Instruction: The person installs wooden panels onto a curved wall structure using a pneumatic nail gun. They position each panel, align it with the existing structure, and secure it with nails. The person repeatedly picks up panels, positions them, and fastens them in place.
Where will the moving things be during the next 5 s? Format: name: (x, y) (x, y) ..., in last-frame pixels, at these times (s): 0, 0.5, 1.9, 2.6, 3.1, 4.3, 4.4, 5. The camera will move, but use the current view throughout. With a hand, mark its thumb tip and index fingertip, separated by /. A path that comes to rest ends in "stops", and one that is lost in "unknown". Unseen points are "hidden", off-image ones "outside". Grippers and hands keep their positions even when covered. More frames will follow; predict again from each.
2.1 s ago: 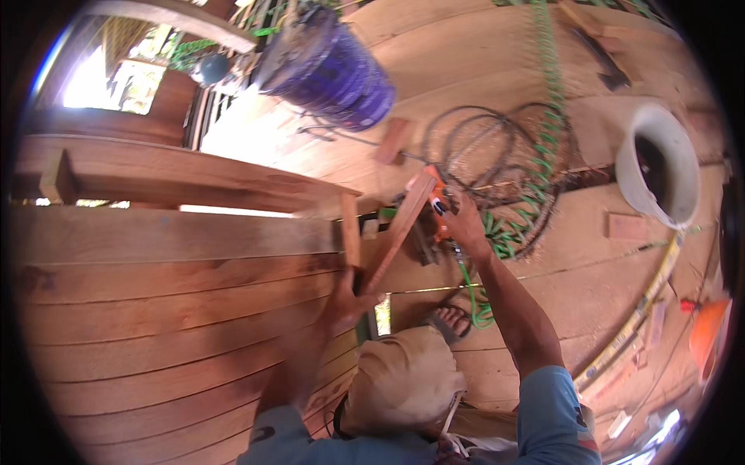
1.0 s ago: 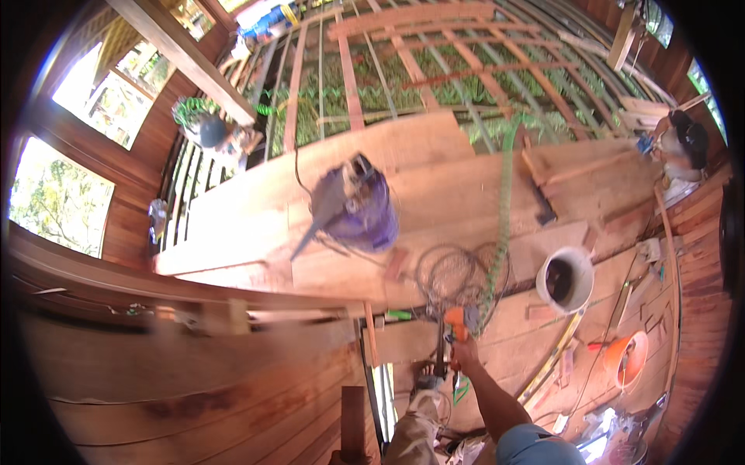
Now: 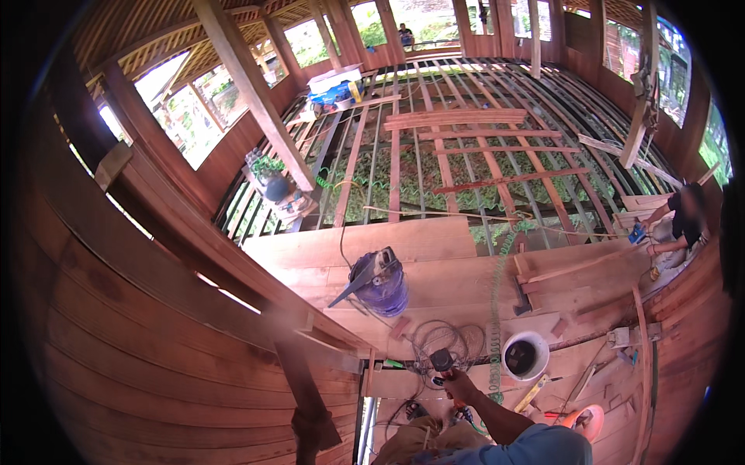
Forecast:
orange pneumatic nail gun: (445, 370) (424, 352) (432, 356) (447, 359) (448, 366) (435, 386) stops
narrow wooden strip: (305, 389) (327, 383) (327, 356) (330, 356) (316, 373) (311, 355) stops
left hand: (329, 413)/(311, 407) (343, 403)/(327, 396) (331, 373)/(336, 378) (330, 376)/(339, 382) (321, 391)/(326, 394) (311, 368)/(313, 365) (312, 367)/(314, 364) (319, 342)/(319, 331)
right hand: (444, 385)/(444, 378) (422, 368)/(426, 355) (439, 369)/(445, 366) (450, 369)/(451, 366) (455, 379)/(461, 375) (436, 400)/(445, 392) stops

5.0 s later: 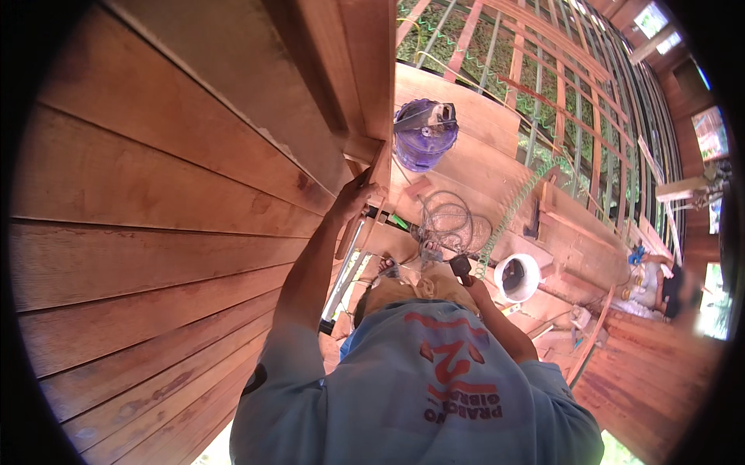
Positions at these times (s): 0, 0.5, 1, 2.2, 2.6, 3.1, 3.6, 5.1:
orange pneumatic nail gun: (461, 270) (468, 243) (438, 195) (427, 195) (427, 195) (422, 194) (422, 185) (417, 189)
left hand: (378, 184)/(374, 169) (376, 185)/(372, 168) (375, 185)/(372, 168) (375, 189)/(369, 175) (368, 178)/(366, 177) (366, 178)/(367, 183) stops
right hand: (454, 284)/(463, 280) (462, 260)/(460, 254) (436, 208)/(427, 197) (425, 207)/(413, 202) (424, 210)/(417, 208) (417, 207)/(411, 204) (418, 198)/(411, 192) (413, 200)/(398, 193)

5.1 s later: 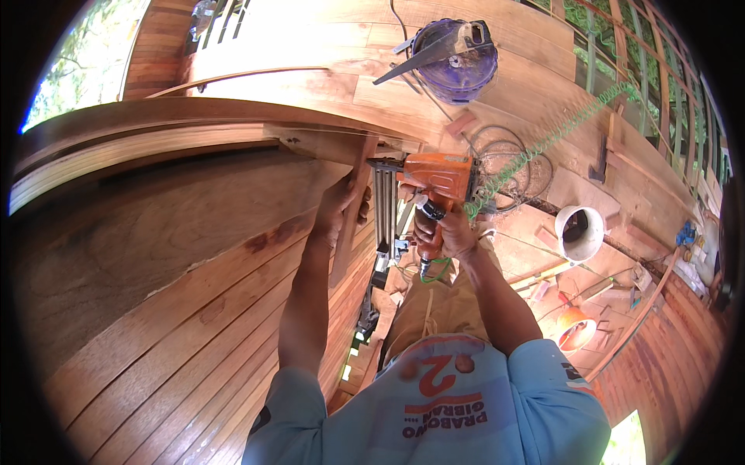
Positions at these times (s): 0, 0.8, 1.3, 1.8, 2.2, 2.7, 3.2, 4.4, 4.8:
orange pneumatic nail gun: (432, 184) (436, 178) (434, 172) (441, 170) (434, 170) (437, 176) (432, 177) (444, 177) (512, 213)
left hand: (352, 182)/(366, 180) (351, 182)/(364, 182) (351, 183)/(363, 179) (350, 183)/(362, 180) (350, 182)/(363, 182) (349, 181)/(364, 183) (348, 179)/(363, 187) (349, 176)/(363, 179) (360, 212)/(363, 212)
right hand: (425, 205)/(408, 189) (430, 199)/(412, 185) (426, 194)/(409, 183) (435, 190)/(413, 182) (426, 195)/(407, 185) (432, 195)/(409, 187) (423, 199)/(405, 195) (446, 202)/(436, 197) (509, 236)/(508, 234)

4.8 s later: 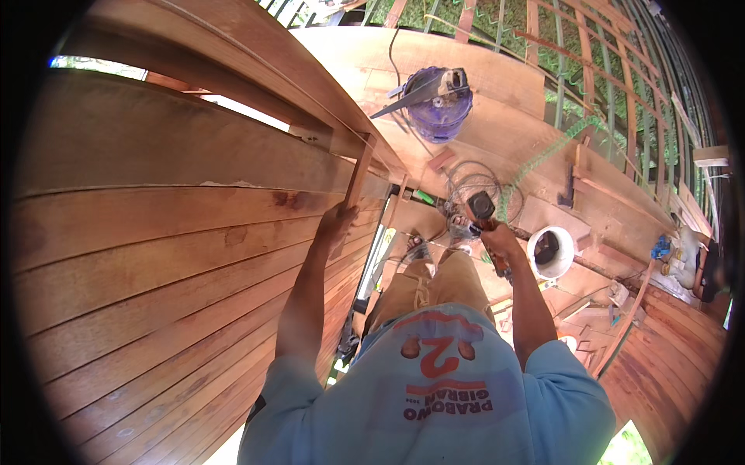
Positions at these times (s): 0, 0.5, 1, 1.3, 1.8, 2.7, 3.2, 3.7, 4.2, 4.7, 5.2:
orange pneumatic nail gun: (481, 213) (485, 251) (491, 242) (500, 235) (504, 237) (452, 271) (444, 285) (440, 285) (446, 278) (450, 272) (449, 266)
left hand: (357, 205)/(357, 209) (361, 205)/(359, 207) (352, 224)/(351, 223) (343, 240)/(338, 234) (380, 317)/(382, 313) (407, 366)/(408, 363) (378, 367)/(380, 366) (380, 357)/(380, 353) (381, 349)/(382, 345) (388, 345)/(389, 342) (391, 337)/(392, 335)
right hand: (479, 231)/(479, 231) (485, 269)/(487, 273) (491, 265)/(488, 260) (505, 255)/(503, 250) (516, 252)/(515, 249) (463, 284)/(468, 269) (453, 303)/(463, 291) (450, 299)/(459, 288) (456, 293)/(462, 281) (458, 286)/(465, 273) (460, 280)/(463, 266)

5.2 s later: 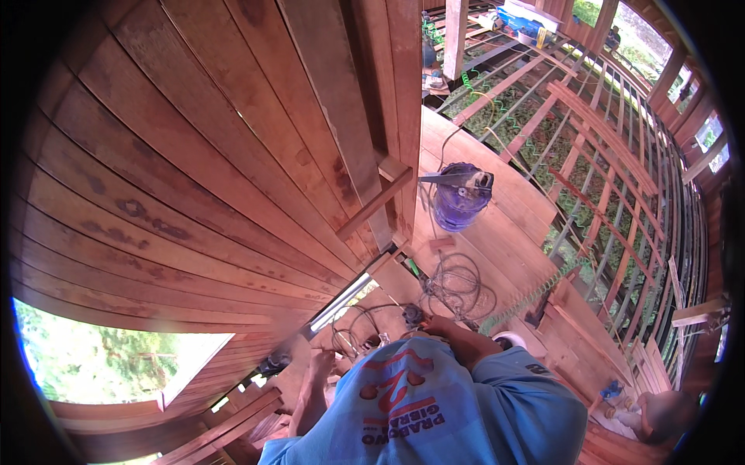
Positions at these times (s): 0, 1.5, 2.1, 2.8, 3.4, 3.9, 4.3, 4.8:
orange pneumatic nail gun: (413, 316) (422, 315) (426, 315) (443, 315) (434, 300) (411, 301) (398, 323) (384, 333)
left hand: (333, 352)/(334, 352) (352, 358)/(352, 357) (330, 278)/(329, 274) (349, 251)/(340, 244) (354, 380)/(356, 382) (370, 403)/(373, 404) (365, 417)/(368, 418) (344, 425)/(345, 427)
right hand: (418, 330)/(424, 322) (432, 324)/(438, 320) (438, 329)/(445, 325) (447, 331)/(452, 327) (450, 309)/(453, 307) (425, 313)/(431, 305) (411, 334)/(418, 323) (395, 346)/(400, 336)

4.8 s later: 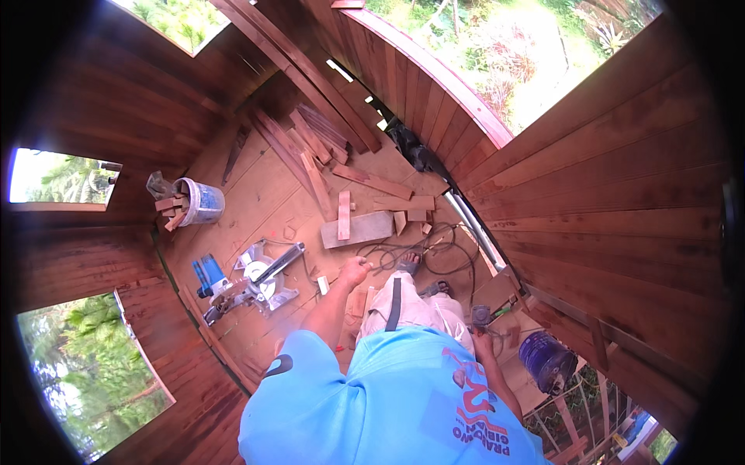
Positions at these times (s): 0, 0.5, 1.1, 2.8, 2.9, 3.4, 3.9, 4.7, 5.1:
orange pneumatic nail gun: (481, 319) (464, 318) (425, 330) (430, 324) (429, 326) (452, 343) (475, 369) (497, 372) (508, 373)
wide short wooden board: (407, 202) (407, 202) (407, 202) (440, 163) (456, 177) (534, 247) (700, 283) hidden hidden
left hand: (371, 265)/(364, 261) (372, 299)/(366, 297) (348, 243)/(342, 241) (463, 206)/(463, 199) (484, 227)/(483, 221) (559, 297)/(558, 293) unknown
right hand: (468, 332)/(473, 332) (461, 334)/(464, 329) (424, 340)/(440, 326) (419, 333)/(435, 328) (418, 335)/(432, 331) (437, 351)/(442, 352) (462, 367)/(456, 371) (486, 371)/(481, 372) (496, 376)/(492, 378)

